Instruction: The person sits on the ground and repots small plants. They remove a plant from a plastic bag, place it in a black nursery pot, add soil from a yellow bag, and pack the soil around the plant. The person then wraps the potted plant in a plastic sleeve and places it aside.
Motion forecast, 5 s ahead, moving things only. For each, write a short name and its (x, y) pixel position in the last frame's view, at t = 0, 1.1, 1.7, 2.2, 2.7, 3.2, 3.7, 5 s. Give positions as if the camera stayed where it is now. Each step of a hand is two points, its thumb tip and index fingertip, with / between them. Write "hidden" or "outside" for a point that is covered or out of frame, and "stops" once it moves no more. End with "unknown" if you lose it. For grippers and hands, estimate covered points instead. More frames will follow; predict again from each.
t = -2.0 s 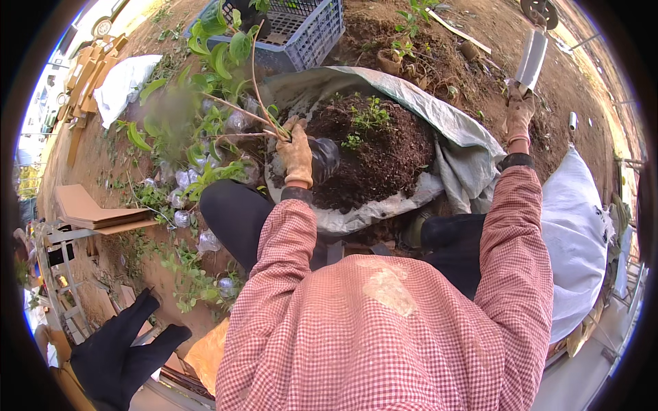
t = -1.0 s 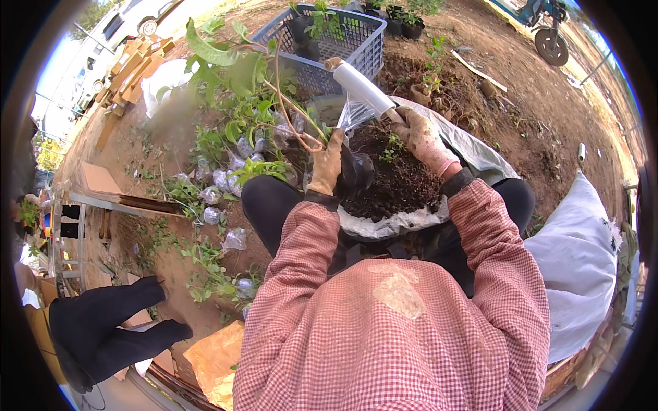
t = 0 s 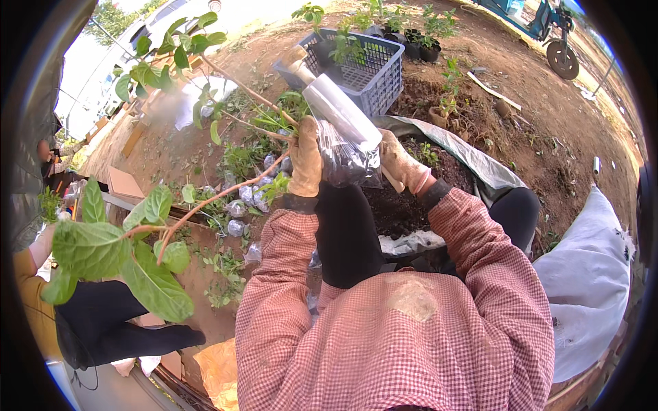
leafy sapling in black nursery pot: (344, 156) (311, 181) (321, 167) (312, 242) (305, 137) (309, 176) (311, 190) (184, 336)
stretch film roll on wooden handle: (341, 112) (345, 136) (300, 117) (307, 212) (337, 204) (292, 138) (310, 124) (462, 71)
left hand: (304, 113)/(317, 118) (251, 139)/(267, 153) (300, 145)/(290, 133) (291, 225)/(301, 225) (253, 92)/(273, 100) (266, 156)/(278, 150) (288, 169)/(304, 167) (170, 302)/(192, 300)
right hand: (367, 128)/(356, 121) (383, 148)/(379, 137) (330, 133)/(323, 115) (338, 245)/(330, 220) (390, 186)/(374, 173) (334, 176)/(327, 159) (351, 138)/(344, 152) (457, 93)/(466, 100)

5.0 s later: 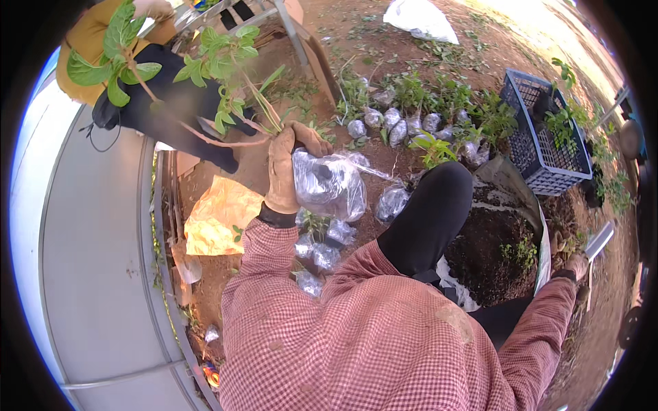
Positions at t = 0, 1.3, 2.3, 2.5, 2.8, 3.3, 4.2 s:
leafy sapling in black nursery pot: (325, 185) (211, 332) stops
stretch film roll on wooden handle: (598, 240) (570, 254) (567, 281) (564, 283) (567, 278) (565, 278) hidden
yellow woven sack: (221, 218) (221, 218) (242, 218) (250, 217) (243, 226) (227, 229) (245, 194)
left hand: (287, 127)/(308, 147) (246, 279)/(227, 284) (269, 239)/(270, 240) (285, 261)/(284, 259) (289, 265)/(286, 260) (241, 240)/(217, 248) (180, 186)/(187, 180)
right hand: (581, 247)/(579, 258) (556, 255)/(561, 261) (557, 262)/(561, 260) (563, 268)/(566, 266) (567, 277)/(570, 273) (573, 286)/(576, 278) (576, 295)/(579, 287)

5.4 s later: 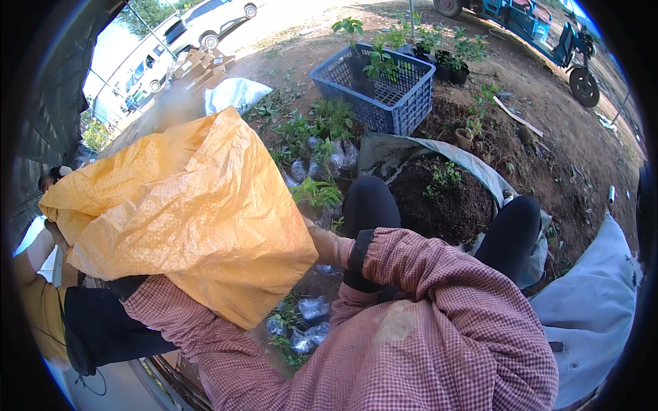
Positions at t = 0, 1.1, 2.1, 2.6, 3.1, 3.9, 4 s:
yellow woven sack: (190, 211) (390, 33) (385, 50) (396, 50) (374, 58) (389, 38) (387, 36)
left hand: (81, 197)/(61, 203) (279, 2)/outside (414, 79)/(393, 45) (377, 44)/(362, 25) (404, 95)/(416, 75) (357, 23)/(357, 18) (350, 21)/(350, 17)
right hand: (281, 232)/(266, 231) (420, 95)/(421, 78) (399, 28)/(396, 22) (408, 13)/(409, 9) (399, 27)/(402, 22) outside outside

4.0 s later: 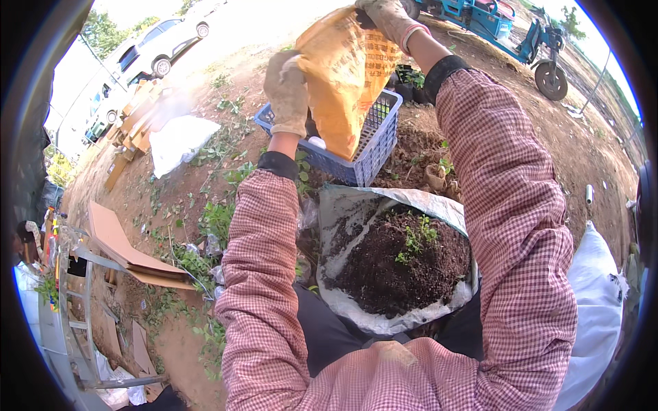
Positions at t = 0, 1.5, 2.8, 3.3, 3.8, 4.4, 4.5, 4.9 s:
yellow woven sack: (344, 74) (314, 246) (292, 247) (288, 242) (302, 247) (316, 222) stops
seedling with plastic-wrapped root ball: hidden hidden hidden hidden hidden (293, 300) (290, 298) (273, 316)
left hand: (293, 61)/(294, 54) (371, 248)/(370, 232) (322, 260)/(328, 250) (333, 247)/(329, 237) (263, 256)/(259, 240) (306, 272)/(293, 266) (292, 267)/(290, 266) (227, 313)/(227, 315)
right hand: outside (384, 297)/(379, 281) (364, 251)/(384, 245) (331, 250)/(327, 238) (337, 267)/(336, 257) (386, 240)/(381, 241) stops

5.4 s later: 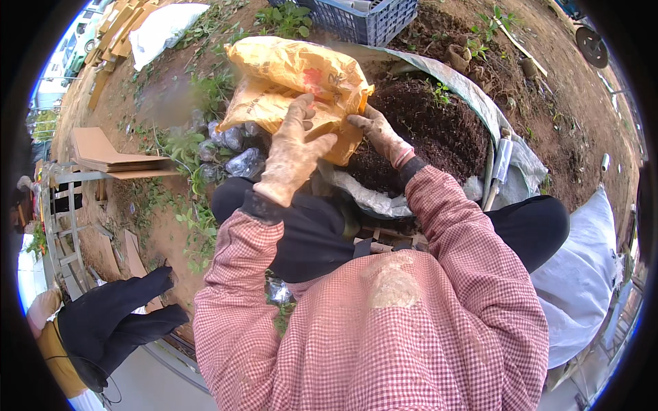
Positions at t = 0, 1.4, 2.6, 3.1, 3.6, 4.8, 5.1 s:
yellow woven sack: (298, 95) (286, 110) (282, 122) (310, 111) (327, 104) (327, 95) (319, 97)
left hand: (322, 141)/(300, 105) (333, 160)/(300, 170) (335, 191)/(320, 191) (360, 172)/(358, 176) (359, 151)/(360, 146) (334, 149)/(331, 143) (335, 160)/(318, 152)
right hand: (348, 116)/(344, 105) (360, 113)/(360, 91) (334, 98)/(333, 92) (365, 102)/(360, 94) (392, 85)/(392, 82) (388, 73)/(384, 67) (381, 78)/(377, 65)

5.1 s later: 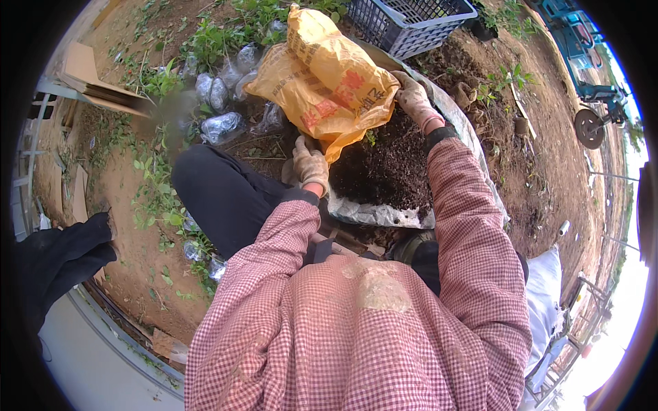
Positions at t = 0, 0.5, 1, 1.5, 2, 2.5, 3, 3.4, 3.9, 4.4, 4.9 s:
yellow woven sack: (324, 84) (319, 86) (314, 82) (326, 89) (322, 85) (321, 85) (314, 88) (310, 93) stops
left hand: (316, 151)/(303, 137) (317, 128)/(311, 124) (321, 138)/(315, 130) (338, 144)/(317, 126) (344, 135)/(330, 124) (339, 138)/(316, 128) (319, 149)/(309, 152) (314, 153)/(318, 152) (315, 152)/(310, 151) (330, 144)/(323, 153) (329, 149)/(319, 152)
right hand: (390, 88)/(390, 75) (414, 121)/(435, 120) (329, 109)/(336, 103) (398, 107)/(404, 94) (429, 136)/(439, 132) (489, 143)/(482, 145) (420, 143)/(436, 152) (376, 128)/(398, 131) (411, 127)/(426, 128) (387, 144)/(396, 134) (452, 126)/(456, 134)

